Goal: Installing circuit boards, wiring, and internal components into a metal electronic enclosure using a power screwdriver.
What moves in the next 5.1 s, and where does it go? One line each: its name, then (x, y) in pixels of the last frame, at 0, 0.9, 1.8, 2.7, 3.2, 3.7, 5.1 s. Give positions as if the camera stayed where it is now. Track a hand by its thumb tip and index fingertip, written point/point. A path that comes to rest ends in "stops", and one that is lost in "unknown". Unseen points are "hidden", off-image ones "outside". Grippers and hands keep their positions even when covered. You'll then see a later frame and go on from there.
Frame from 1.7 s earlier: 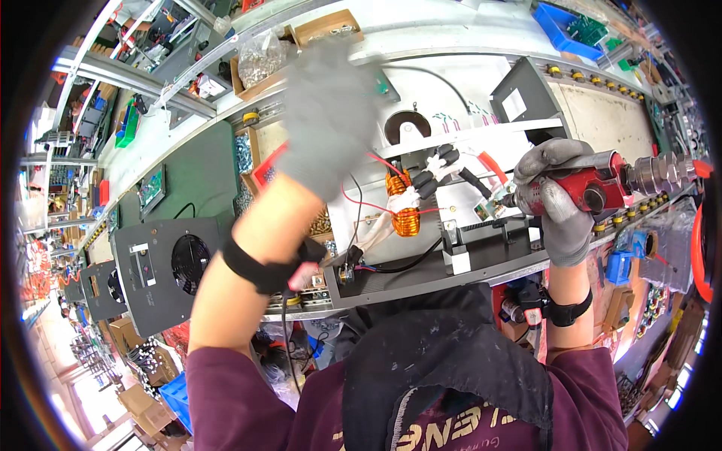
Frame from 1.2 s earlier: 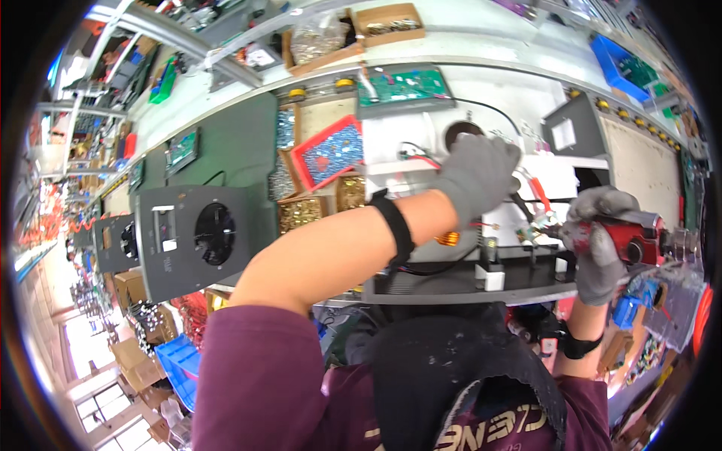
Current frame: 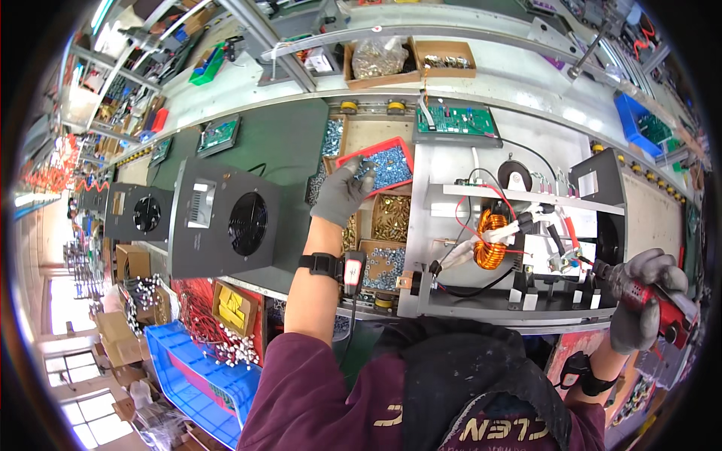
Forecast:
red pneumatic screwdriver: (652, 302) outside (183, 351) (186, 308) (250, 340) (589, 395) (639, 232)
small yellow plate: hidden hidden hidden hidden (232, 313) (366, 307) (556, 234)
handful of blue-silver screws: (363, 170) (411, 353) (258, 315) hidden hidden hidden hidden
left hand: (348, 159)/(361, 157) (393, 331)/(419, 327) (248, 289)/(257, 303) (239, 303)/(241, 303) (237, 317)/(230, 314) (345, 294)/(339, 287) (540, 236)/(542, 230)
right hand: (648, 305)/(662, 268) outside/(542, 437) (185, 361)/(178, 335) (180, 317)/(160, 286) (242, 366)/(224, 322) (597, 436)/(641, 395) (618, 221)/(626, 197)

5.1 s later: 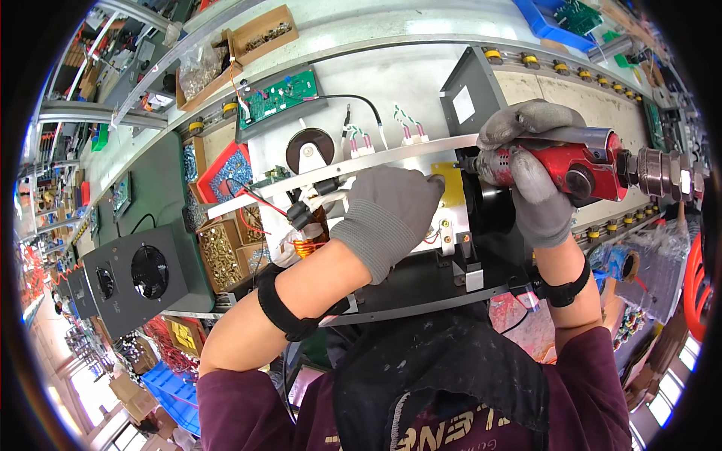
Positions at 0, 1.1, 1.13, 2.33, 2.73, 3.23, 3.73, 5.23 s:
red pneumatic screwdriver: (564, 169) (611, 327) (611, 329) (505, 306) (529, 222) (528, 210) (564, 323) (530, 133)
handful of blue-silver screws: hidden (429, 237) (429, 236) hidden hidden hidden (398, 254) (342, 243)
left hand: (419, 195)/(427, 184) (445, 172)/(457, 221) (445, 171)/(457, 222) (405, 274)/(388, 272) (412, 299)/(401, 291) (404, 221)/(414, 215) (402, 205)/(415, 225) (347, 203)/(369, 194)
right hand: (513, 159)/(526, 114) (614, 345)/(668, 262) (610, 350)/(668, 268) (465, 284)/(489, 270) (473, 211)/(495, 176) (472, 200)/(486, 171) (576, 362)/(612, 296) (477, 130)/(486, 101)

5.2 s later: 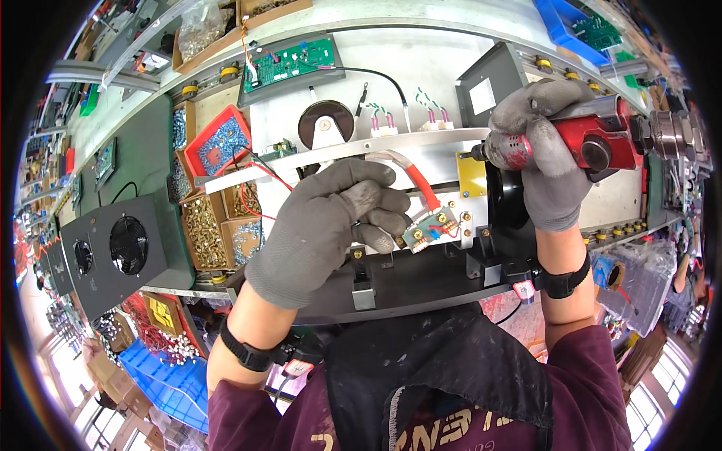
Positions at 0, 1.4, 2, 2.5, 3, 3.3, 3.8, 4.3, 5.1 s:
red pneumatic screwdriver: (573, 140) (607, 223) (587, 219) (590, 172) (582, 164) (584, 169) (580, 129) (583, 149) (584, 210)
handful of blue-silver screws: (359, 225) (400, 214) (403, 215) (406, 218) (407, 217) (407, 218) hidden hidden hidden
left hand: (372, 182)/(391, 174) (388, 150)/(423, 213) (402, 145)/(432, 215) (415, 168)/(423, 216) (424, 151)/(430, 221) (416, 146)/(429, 221) (421, 155)/(437, 222) (431, 205)/(440, 219) (171, 147)/(171, 137)
right hand: (524, 126)/(534, 99) (585, 214)/(594, 162) (543, 208)/(568, 183) (580, 171)/(587, 114) (573, 162)/(584, 113) (579, 183)/(590, 126) (563, 116)/(562, 85) (561, 132)/(561, 89) (580, 213)/(598, 148)

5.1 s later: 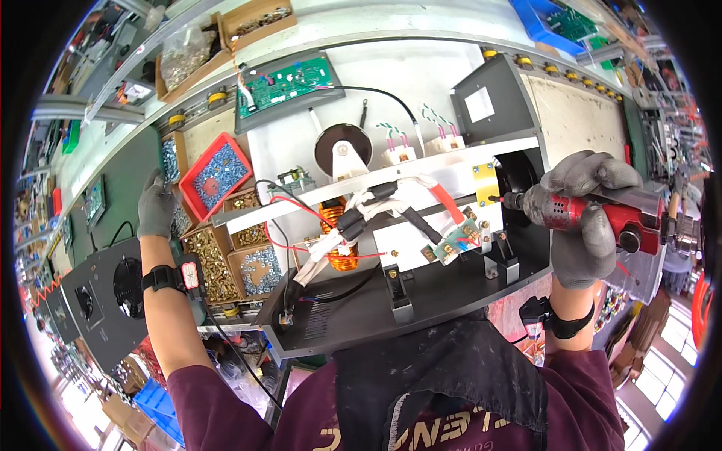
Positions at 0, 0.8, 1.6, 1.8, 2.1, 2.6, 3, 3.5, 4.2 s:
red pneumatic screwdriver: (592, 216) (575, 248) (594, 216) (591, 229) (585, 200) (621, 307) (499, 311) (495, 339) (495, 339)
open metal enclosure with copper coil and wiring: (412, 231) (412, 231) (421, 222) (419, 223) (417, 220) (423, 219) (419, 219) (513, 212) (620, 198)
light gray conveyor pallet: (384, 118) (384, 118) (384, 118) (384, 118) (384, 118) (407, 112) (396, 109) (439, 147) (569, 145)
left hand: (165, 182)/(164, 171) (252, 182)/(248, 150) (357, 213)/(352, 155) (357, 211)/(354, 155) (359, 209)/(355, 155) (391, 181)/(374, 153) (394, 182)/(380, 150) (324, 143)/(329, 123) (232, 232)/(236, 229)
right hand: (592, 222)/(603, 166) (551, 225)/(575, 191) (576, 203)/(593, 168) (563, 213)/(585, 186) (544, 200)/(553, 165) (624, 309)/(641, 278) (491, 309)/(508, 305) (384, 312)/(386, 299) (569, 245)/(573, 244)

